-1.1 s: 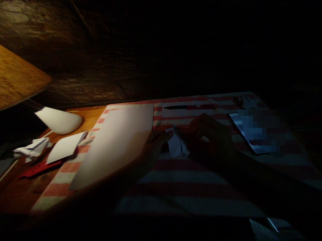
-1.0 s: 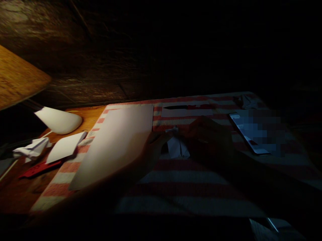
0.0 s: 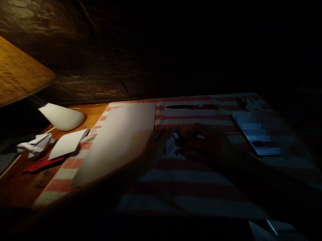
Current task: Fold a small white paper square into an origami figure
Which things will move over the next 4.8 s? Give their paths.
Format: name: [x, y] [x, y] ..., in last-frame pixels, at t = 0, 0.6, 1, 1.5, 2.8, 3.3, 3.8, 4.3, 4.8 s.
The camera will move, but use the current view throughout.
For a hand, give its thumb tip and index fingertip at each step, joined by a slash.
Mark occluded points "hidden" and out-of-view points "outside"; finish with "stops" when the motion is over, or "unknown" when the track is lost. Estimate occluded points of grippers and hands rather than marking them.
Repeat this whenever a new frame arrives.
small white folded origami paper: [174, 145] [176, 145] [175, 147] [182, 151] [183, 153] [183, 153] [185, 156] [183, 152] [181, 150]
left hand: [178, 129]/[176, 137] [181, 132]/[180, 139] [179, 132]/[179, 137] [187, 161]/[187, 146] [179, 156]/[189, 148] [180, 156]/[187, 149] [182, 156]/[186, 152] [183, 151]/[189, 141] [183, 149]/[189, 143]

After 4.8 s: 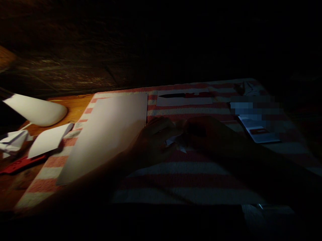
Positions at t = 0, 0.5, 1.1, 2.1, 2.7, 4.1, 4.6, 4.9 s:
small white folded origami paper: [176, 141] [177, 139] [177, 139] [177, 140] [177, 139] [176, 132] stops
left hand: [177, 140]/[184, 134] [177, 140]/[187, 133] [175, 139]/[185, 132] [178, 141]/[186, 133] [176, 140]/[188, 130] [174, 137]/[183, 127] [173, 136]/[185, 126] [173, 135]/[183, 123]
right hand: [183, 139]/[182, 139] [181, 142]/[179, 134] [185, 137]/[183, 136] [181, 140]/[183, 139] [187, 134]/[185, 131] [183, 138]/[179, 130] [184, 137]/[186, 126] [184, 140]/[185, 130]

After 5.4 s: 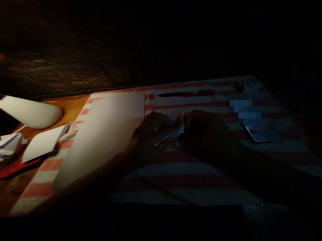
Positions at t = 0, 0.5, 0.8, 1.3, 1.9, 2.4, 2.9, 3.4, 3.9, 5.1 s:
small white folded origami paper: [176, 129] [175, 121] [172, 120] [172, 124] [170, 124] [172, 128] [174, 131] [174, 131] [173, 120] [172, 122]
left hand: [172, 135]/[187, 124] [168, 130]/[179, 120] [177, 133]/[172, 111] [182, 142]/[176, 121] [180, 138]/[171, 120] [182, 144]/[173, 123] [183, 148]/[174, 124] [186, 146]/[176, 128] [173, 128]/[157, 112] [174, 135]/[174, 132]
right hand: [181, 139]/[187, 130] [182, 132]/[190, 120] [179, 132]/[189, 116] [179, 140]/[181, 114] [178, 133]/[182, 115] [179, 137]/[178, 128] [180, 142]/[181, 133] [180, 141]/[179, 131] [182, 129]/[181, 109] [179, 131]/[179, 131]

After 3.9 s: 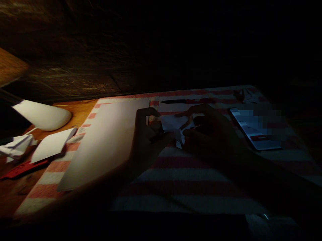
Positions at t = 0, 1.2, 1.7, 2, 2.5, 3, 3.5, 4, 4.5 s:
left hand: [177, 133]/[161, 118] [177, 141]/[177, 137] [176, 139]/[172, 134] [177, 137]/[162, 120] [180, 139]/[180, 127] [178, 141]/[178, 130] [183, 140]/[182, 133] [184, 143]/[183, 125] [183, 140]/[179, 125]
right hand: [185, 135]/[184, 116] [182, 137]/[182, 136] [181, 137]/[184, 134] [179, 139]/[183, 117] [178, 139]/[185, 140] [180, 132]/[194, 143] [180, 130]/[192, 141] [179, 141]/[184, 141] [179, 134]/[181, 133]

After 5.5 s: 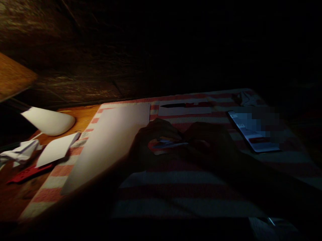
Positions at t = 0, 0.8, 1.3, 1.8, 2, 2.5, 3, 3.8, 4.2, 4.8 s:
small white folded origami paper: [170, 143] [166, 154] [176, 140] [176, 130] [174, 145] [177, 141] [176, 144] [174, 153] [175, 158] [181, 151]
left hand: [182, 155]/[181, 140] [176, 154]/[176, 158] [174, 133]/[170, 121] [179, 140]/[171, 131] [177, 145]/[177, 131] [179, 142]/[175, 134] [179, 143]/[176, 145] [174, 139]/[176, 141] [176, 142]/[175, 147] [180, 149]/[177, 136]
right hand: [184, 146]/[181, 144] [184, 148]/[185, 158] [181, 136]/[190, 134] [180, 142]/[186, 127] [188, 129]/[191, 119] [184, 133]/[186, 132] [185, 136]/[190, 138] [180, 151]/[184, 152] [181, 151]/[177, 147] [186, 139]/[189, 138]

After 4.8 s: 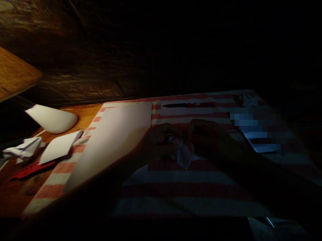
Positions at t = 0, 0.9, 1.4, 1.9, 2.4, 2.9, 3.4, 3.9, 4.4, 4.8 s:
small white folded origami paper: [183, 151] [181, 141] [181, 140] [176, 134] [176, 135] [174, 132] stops
left hand: [182, 149]/[179, 136] [181, 145]/[177, 131] [181, 144]/[176, 131] [179, 141]/[174, 131] [181, 141]/[176, 132] [178, 141]/[174, 131] stops
right hand: [188, 139]/[191, 138] [184, 134]/[191, 131] [184, 133]/[193, 133] [186, 136]/[192, 133] [186, 134]/[194, 141] [186, 136]/[190, 140] [185, 140]/[186, 139] [185, 138]/[187, 140] [186, 141]/[186, 139] [188, 138]/[186, 138]

